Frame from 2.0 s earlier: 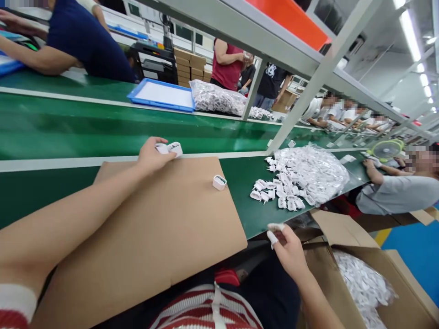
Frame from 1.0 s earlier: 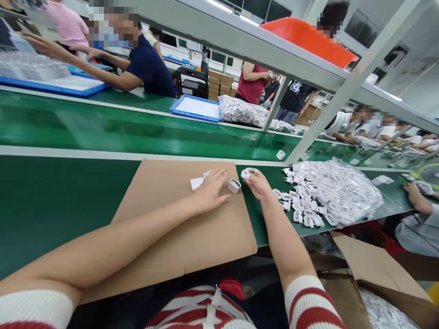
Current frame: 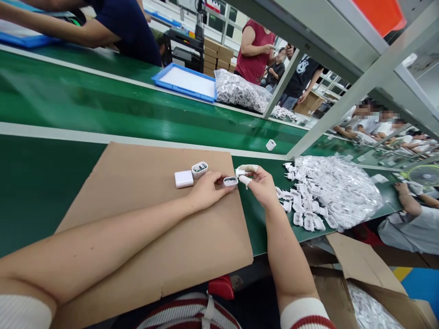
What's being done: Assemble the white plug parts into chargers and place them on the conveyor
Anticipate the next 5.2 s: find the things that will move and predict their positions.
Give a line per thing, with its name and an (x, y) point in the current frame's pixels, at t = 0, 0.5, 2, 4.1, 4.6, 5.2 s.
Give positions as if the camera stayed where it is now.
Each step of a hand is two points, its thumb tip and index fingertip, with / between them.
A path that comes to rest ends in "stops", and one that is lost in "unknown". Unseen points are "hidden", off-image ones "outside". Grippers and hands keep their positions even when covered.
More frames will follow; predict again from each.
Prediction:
white charger housing: (230, 182) (227, 183) (232, 185) (165, 125) stops
white pronged plug cap: (241, 174) (242, 174) (237, 180) (164, 117) stops
white charger housing: (271, 144) (271, 144) (271, 144) (242, 199) (236, 190) (235, 190)
white pronged plug cap: hidden hidden hidden (266, 176) (253, 178) (228, 177)
left hand: (234, 188)/(230, 182) (234, 199)/(228, 172) (233, 189)/(232, 186) (236, 199)/(232, 193) (239, 196)/(235, 192) (238, 196)/(232, 193)
right hand: (238, 176)/(241, 169) (238, 173)/(240, 170) (244, 183)/(233, 183) (263, 173)/(262, 172) (248, 176)/(249, 171) (242, 183)/(243, 180)

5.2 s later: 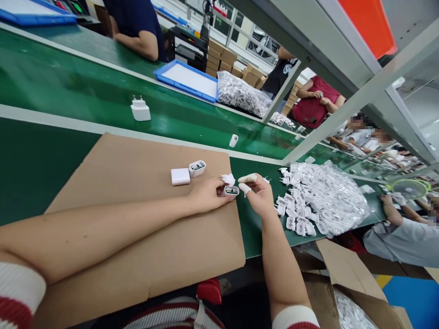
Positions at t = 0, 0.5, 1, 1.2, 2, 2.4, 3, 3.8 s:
white charger housing: (231, 191) (230, 190) (230, 194) (228, 189) (221, 185) (214, 186) (230, 176) (88, 98)
white pronged plug cap: (228, 179) (228, 179) (243, 176) (245, 177) (231, 185) (229, 188) (232, 167) (185, 122)
white charger housing: (234, 140) (234, 140) (234, 140) (234, 140) (234, 140) (234, 140) (234, 140) (167, 123)
left hand: (234, 197)/(228, 194) (233, 198)/(227, 195) (232, 199)/(226, 197) (231, 195)/(224, 195) (231, 194)/(225, 193) (230, 194)/(223, 194) (228, 176)/(230, 171) (189, 133)/(176, 117)
right hand: (240, 184)/(240, 181) (237, 174)/(235, 168) (240, 171)/(241, 169) (244, 171)/(243, 170) (235, 185)/(228, 180) (235, 187)/(225, 182) (246, 176)/(255, 161) (256, 185)/(252, 175)

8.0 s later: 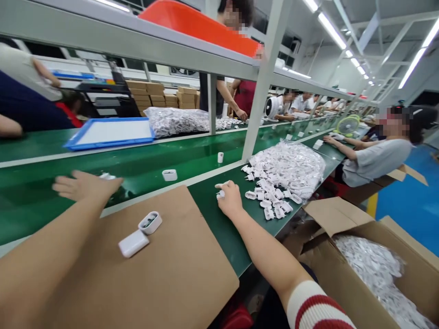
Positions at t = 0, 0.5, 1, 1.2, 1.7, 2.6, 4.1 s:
white charger housing: (107, 178) (80, 193) (80, 193) (80, 193) (80, 193) (80, 193) hidden
white pronged plug cap: (101, 179) (71, 187) (71, 187) (71, 187) (71, 187) (71, 187) hidden
white charger housing: (169, 175) (179, 196) (196, 230) (192, 223) (190, 223) (182, 227) (128, 181)
white pronged plug cap: (221, 194) (222, 197) (223, 185) (218, 188) (201, 211) (186, 222) (124, 175)
right hand: (222, 195)/(217, 186) (220, 203)/(217, 191) (222, 183)/(219, 181) (216, 187)/(216, 185) (192, 214)/(195, 205) (198, 218)/(186, 222) (230, 211)/(227, 200)

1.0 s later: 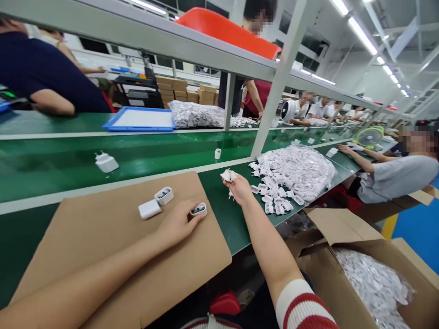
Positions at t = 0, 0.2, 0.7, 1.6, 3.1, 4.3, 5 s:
white charger housing: (199, 210) (189, 205) (179, 204) (169, 207) (151, 158) hidden (52, 177)
white pronged plug cap: (228, 175) (224, 177) (206, 193) (192, 201) (145, 155) hidden (63, 165)
white pronged plug cap: hidden hidden hidden hidden (231, 195) (217, 186) (220, 184)
left hand: (205, 213)/(206, 207) (203, 208)/(201, 200) (202, 208)/(200, 201) (199, 208)/(197, 206) (158, 163)/(147, 158) unknown
right hand: (228, 174)/(226, 172) (221, 176)/(222, 174) (198, 194)/(201, 188) (202, 200)/(192, 201) (232, 201)/(230, 191) (212, 191)/(215, 185) (212, 183)/(216, 178)

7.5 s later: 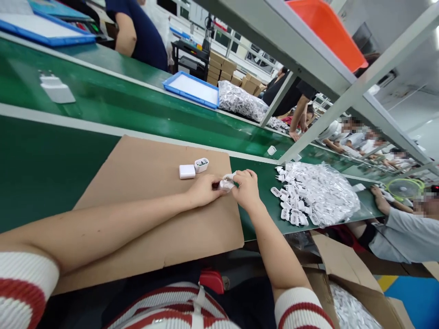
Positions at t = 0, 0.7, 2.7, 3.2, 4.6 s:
white charger housing: (201, 164) (201, 164) (201, 164) (206, 164) (222, 183)
white charger housing: (225, 185) (232, 190) hidden (172, 123) (172, 123)
white pronged plug cap: (228, 181) (222, 181) hidden (172, 115) (172, 115)
white pronged plug cap: hidden hidden (258, 176) (242, 179) (229, 179)
left hand: (230, 190)/(226, 190) (220, 190)/(217, 184) unknown
right hand: (234, 184)/(226, 183) (229, 185)/(223, 182) (257, 178)/(255, 176) (238, 180)/(242, 171) (228, 180)/(230, 178)

